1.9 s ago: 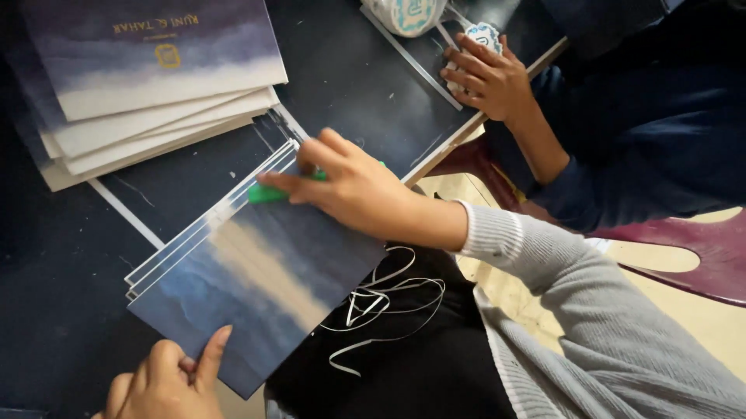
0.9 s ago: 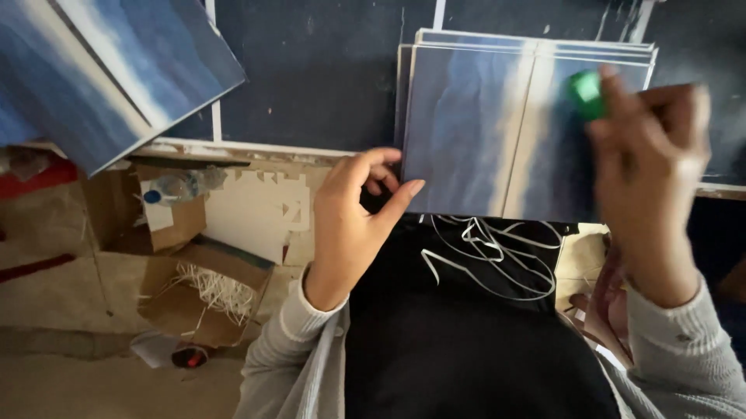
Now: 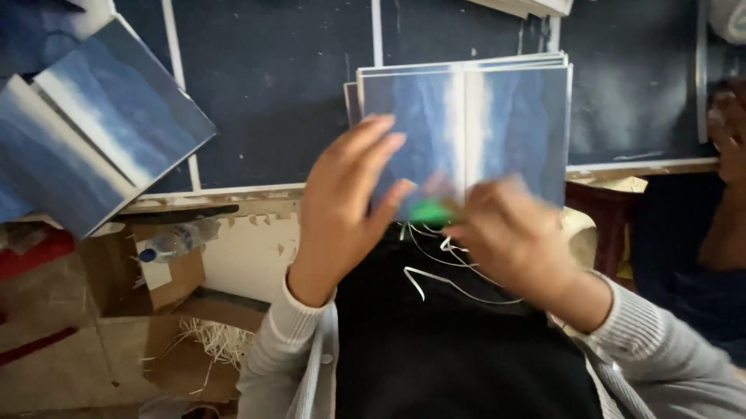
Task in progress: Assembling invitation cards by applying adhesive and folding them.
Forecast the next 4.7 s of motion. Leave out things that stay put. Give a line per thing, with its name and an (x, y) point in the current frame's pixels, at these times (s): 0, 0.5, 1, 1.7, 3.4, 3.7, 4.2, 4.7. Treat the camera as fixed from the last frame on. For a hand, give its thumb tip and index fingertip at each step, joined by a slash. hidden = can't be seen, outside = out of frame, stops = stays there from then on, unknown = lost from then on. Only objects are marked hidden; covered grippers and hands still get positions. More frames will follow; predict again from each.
green plastic lighter: (431, 212) (502, 139) outside (384, 115) hidden (637, 71) (509, 239) (451, 221)
blue gatefold invitation card: (464, 145) (460, 142) (488, 145) (455, 143) (490, 137) (490, 137) hidden hidden
blue invitation cover with brown cardboard back: outside outside outside outside hidden (537, 14) (492, 139) (554, 148)
blue gatefold invitation card: hidden hidden outside outside outside outside outside (507, 1)
left hand: (407, 185)/(400, 140) (460, 225)/(452, 131) (476, 219)/(485, 182) (357, 205)/(357, 194) (460, 156)/(434, 88) outside outside (415, 169)/(380, 107)
right hand: (440, 233)/(453, 186) (462, 197)/(525, 120) outside/(693, 243) (424, 147)/(413, 112) unknown

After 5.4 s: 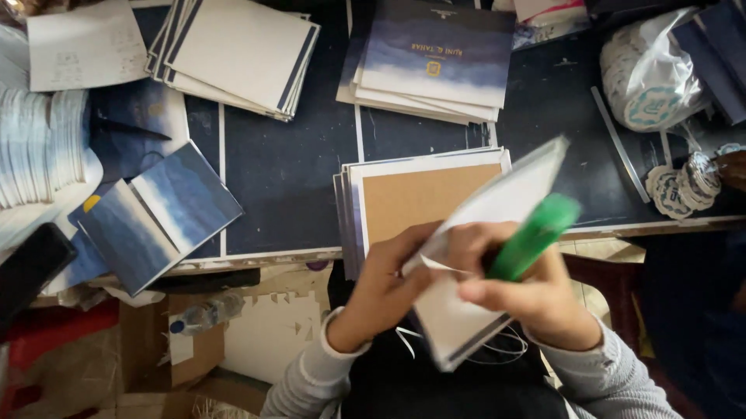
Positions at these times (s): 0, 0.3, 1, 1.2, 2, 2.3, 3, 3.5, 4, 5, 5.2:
green plastic lighter: (534, 237) (627, 244) (551, 348) (596, 252) (602, 252) (605, 252) (581, 252) (515, 209) (509, 207) (528, 205) (531, 204)
blue gatefold invitation card: (484, 250) (325, 243) (223, 285) (298, 265) (499, 348) (511, 330) (438, 232) (431, 206) (427, 201) stops
white adhesive backing strips: (441, 265) (483, 220) (451, 320) (451, 320) hidden hidden hidden hidden hidden hidden hidden
left hand: (435, 275)/(440, 238) (268, 220)/(253, 233) (148, 290)/(148, 287) (220, 274)/(218, 267) (450, 238)/(480, 209) (418, 254)/(439, 235) (351, 246)/(344, 255) (350, 231)/(343, 246) (349, 222)/(343, 240) (360, 199)/(352, 218) (357, 200)/(351, 219)
right hand: (457, 290)/(476, 284) (544, 264)/(557, 269) (556, 375)/(531, 351) (545, 280)/(531, 264) (635, 248)/(666, 263) (671, 303)/(624, 316) (521, 237)/(554, 194) (492, 207)/(508, 173) (491, 203)/(504, 172) (503, 197)/(515, 177) (503, 197)/(517, 178)

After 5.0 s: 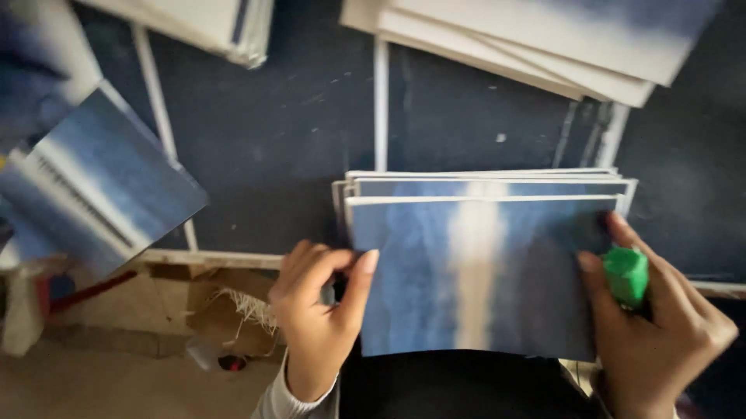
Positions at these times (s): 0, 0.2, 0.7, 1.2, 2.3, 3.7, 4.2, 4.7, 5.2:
green plastic lighter: (626, 276) (629, 274) (622, 272) (610, 275) (593, 264) (689, 286) (657, 277) (654, 279) (681, 281)
left hand: (371, 252)/(357, 275) (366, 253)/(356, 276) (366, 247)/(357, 272) (369, 248)/(360, 268) (369, 242)/(356, 268) (370, 238)/(352, 264) (400, 299)/(342, 258) (394, 294)/(338, 249) (396, 296)/(335, 256)
right hand: (589, 244)/(622, 220) (589, 243)/(622, 220) (587, 242)/(618, 220) (582, 255)/(616, 223) (580, 251)/(605, 218) (601, 295)/(601, 283) (574, 298)/(591, 314) (571, 298)/(593, 316) (671, 317)/(686, 275)

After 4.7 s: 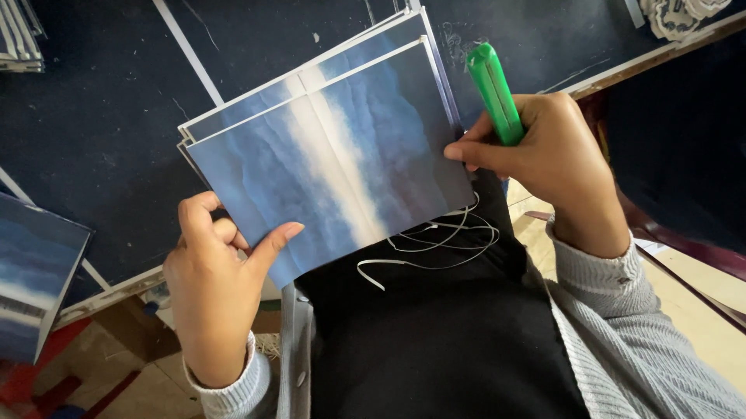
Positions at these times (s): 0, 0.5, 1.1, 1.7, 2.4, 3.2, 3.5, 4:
green plastic lighter: (495, 95) (499, 76) (374, 21) (249, 227) (391, 205) (390, 142) (384, 115) (264, 156)
blue gatefold invitation card: (333, 163) (335, 156) (334, 174) (328, 163) (330, 174) (309, 183) (313, 167) (327, 162)
left hand: (300, 232)/(222, 212) (305, 234)/(216, 217) (312, 227)/(225, 245) (188, 260)/(206, 253) (362, 266)/(238, 190) (262, 255)/(256, 285) (261, 254)/(241, 261) (267, 249)/(220, 236)
right hand: (445, 153)/(470, 159) (508, 114)/(502, 70) (415, 37)/(376, 1) (299, 189)/(235, 217) (425, 213)/(395, 203) (359, 209)/(421, 107) (404, 183)/(412, 92) (337, 175)/(255, 142)

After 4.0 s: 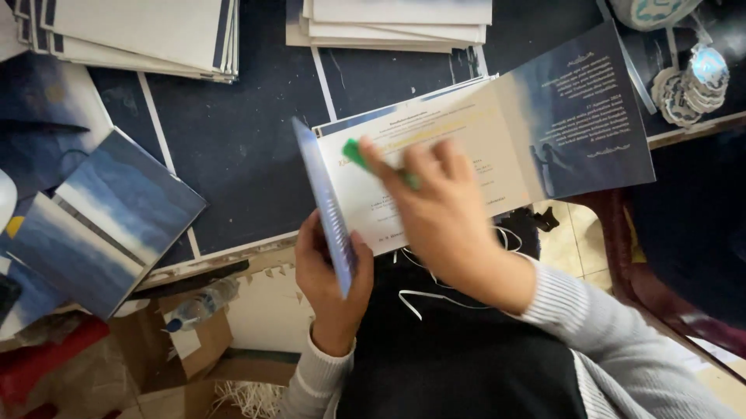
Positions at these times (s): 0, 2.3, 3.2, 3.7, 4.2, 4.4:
green plastic lighter: (371, 161) outside (413, 208) (439, 216) (555, 218) (619, 184)
blue invitation cover with brown cardboard back: (402, 9) outside (293, 229) stops
blue gatefold invitation card: (140, 29) outside (93, 54) (434, 108) (459, 236) (210, 247)
stack of white-backed cards with navy edges: (131, 37) (95, 26) (184, 88) stops
white adhesive backing strips: hidden hidden hidden hidden (532, 126) (510, 129)
left hand: (354, 235)/(321, 218) outside (223, 179)/(193, 134) (408, 204)/(403, 144) (400, 215)/(408, 212) (198, 215)/(195, 202)
right hand: (420, 185)/(368, 148) (554, 5)/outside (375, 196)/(370, 149) (431, 185)/(439, 183) (573, 197)/(593, 208) (590, 177)/(605, 172)

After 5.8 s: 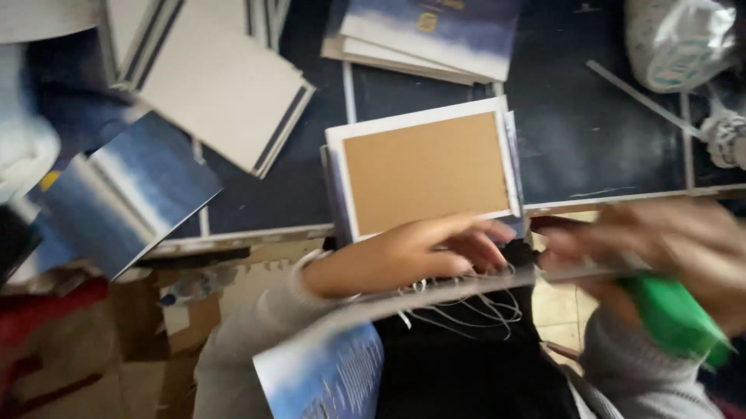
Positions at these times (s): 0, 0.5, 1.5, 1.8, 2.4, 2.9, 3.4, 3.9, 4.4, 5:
green plastic lighter: (674, 317) (616, 250) (533, 197) (524, 181) (522, 176) (540, 186) (544, 182) (528, 172) (539, 177) (526, 170)
blue invitation cover with brown cardboard back: (425, 175) (424, 175) (409, 167) (409, 167) hidden hidden hidden hidden hidden hidden
blue gatefold invitation card: (455, 293) (531, 334) (419, 205) (419, 190) (419, 187) (426, 191) (424, 192) (424, 185) (426, 188) (421, 182)
left hand: (475, 246)/(501, 241) (434, 226)/(451, 192) (330, 212)/(328, 228) (332, 199)/(329, 213) (335, 195)/(332, 209) (341, 172)/(336, 190) (339, 176)/(334, 193) (343, 186)/(340, 200) (343, 175)/(340, 188) (345, 174)/(340, 185)
right hand: (575, 292)/(570, 226) (661, 316)/(631, 305) (500, 186)/(517, 157) (498, 173)/(510, 144) (497, 169)/(508, 143) (507, 175)/(519, 156) (508, 170)/(522, 153) (502, 163)/(512, 146) (508, 166)/(520, 147) (503, 161)/(512, 143)

